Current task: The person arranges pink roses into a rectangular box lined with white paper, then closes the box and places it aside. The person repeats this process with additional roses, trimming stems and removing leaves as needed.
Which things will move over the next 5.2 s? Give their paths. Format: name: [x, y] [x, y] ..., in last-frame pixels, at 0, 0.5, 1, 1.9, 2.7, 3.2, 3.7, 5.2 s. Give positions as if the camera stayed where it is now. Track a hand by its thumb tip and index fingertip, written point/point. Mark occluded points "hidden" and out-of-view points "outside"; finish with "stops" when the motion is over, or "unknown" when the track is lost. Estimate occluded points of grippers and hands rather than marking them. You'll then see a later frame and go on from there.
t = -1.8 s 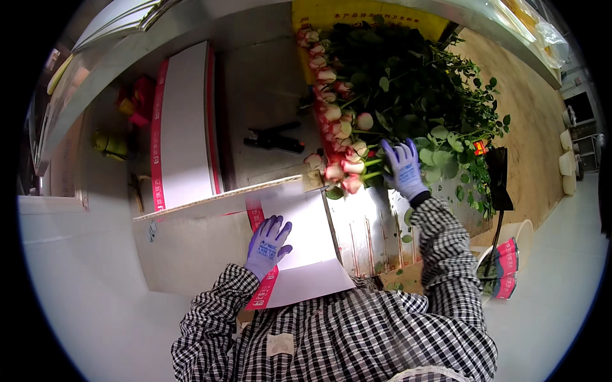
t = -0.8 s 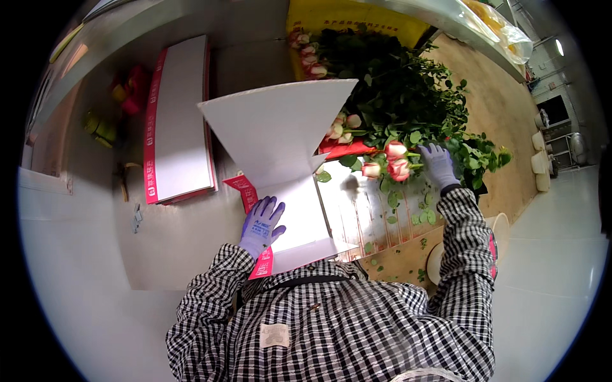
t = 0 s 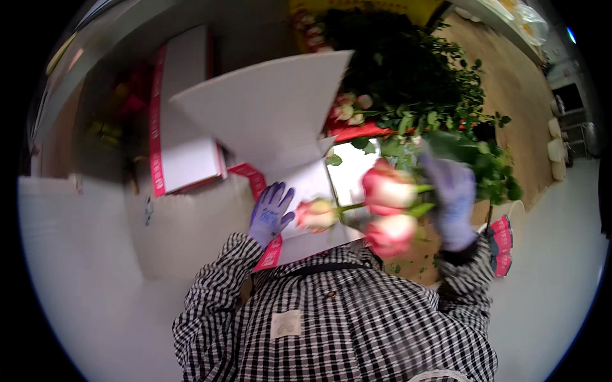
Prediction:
bunch of three pink roses: [421, 196] [340, 176] [331, 204] [322, 214] [316, 209] [322, 215] [320, 220] [320, 220]
small bunch of pink roses: [378, 115] hidden hidden hidden hidden hidden [379, 120] [309, 191]
left hand: [292, 216]/[292, 190] [277, 205]/[289, 210] [295, 235]/[299, 214] [298, 220]/[299, 213] [300, 225]/[300, 217] [296, 222]/[284, 190] [287, 217]/[284, 208] [289, 210]/[271, 184]
right hand: [431, 184]/[423, 154] [350, 173]/[338, 155] [343, 215]/[335, 209] [316, 233]/[313, 227] [320, 190]/[312, 180] [330, 202]/[320, 195] [378, 124]/[378, 116] [318, 192]/[309, 185]

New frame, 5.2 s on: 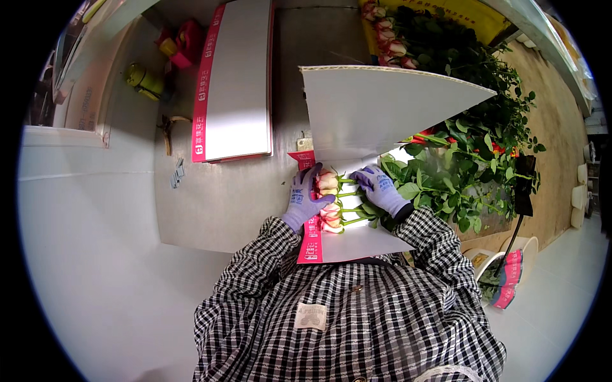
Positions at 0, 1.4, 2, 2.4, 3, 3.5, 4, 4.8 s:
white cardboard wrapper with pink stripe: [346, 167] [346, 167] [351, 142] [338, 186] [344, 198] stops
bunch of pink and cream roses: hidden [429, 117] [429, 117] [429, 117] [424, 116] [526, 110] [358, 188] [368, 195]
left hand: [331, 196]/[318, 167] [336, 191]/[319, 184] [323, 185]/[295, 171] [300, 189]/[296, 168] [326, 228]/[335, 196] [325, 227]/[335, 193] [327, 227]/[327, 196] [339, 223]/[337, 195]
right hand: [362, 185]/[356, 176] [356, 177]/[338, 167] [356, 149]/[367, 142] [357, 225]/[356, 212] [430, 121]/[432, 107] [533, 111]/[529, 80] [365, 205]/[358, 185] [374, 191]/[373, 184]

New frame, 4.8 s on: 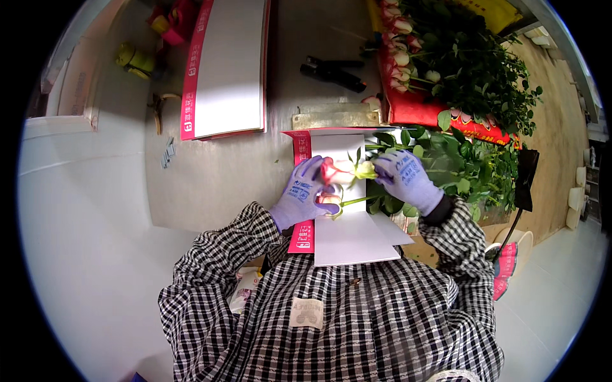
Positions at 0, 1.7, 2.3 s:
bunch of pink and cream roses: [368, 181] [363, 197] [363, 197]
pink roses with leafy stems: [437, 53] [439, 54] [453, 191]
left hand: [336, 209]/[335, 179] [326, 204]/[325, 193] [325, 201]/[326, 189]
right hand: [375, 177]/[374, 169] [444, 53]/[434, 37] [460, 178]/[437, 145]

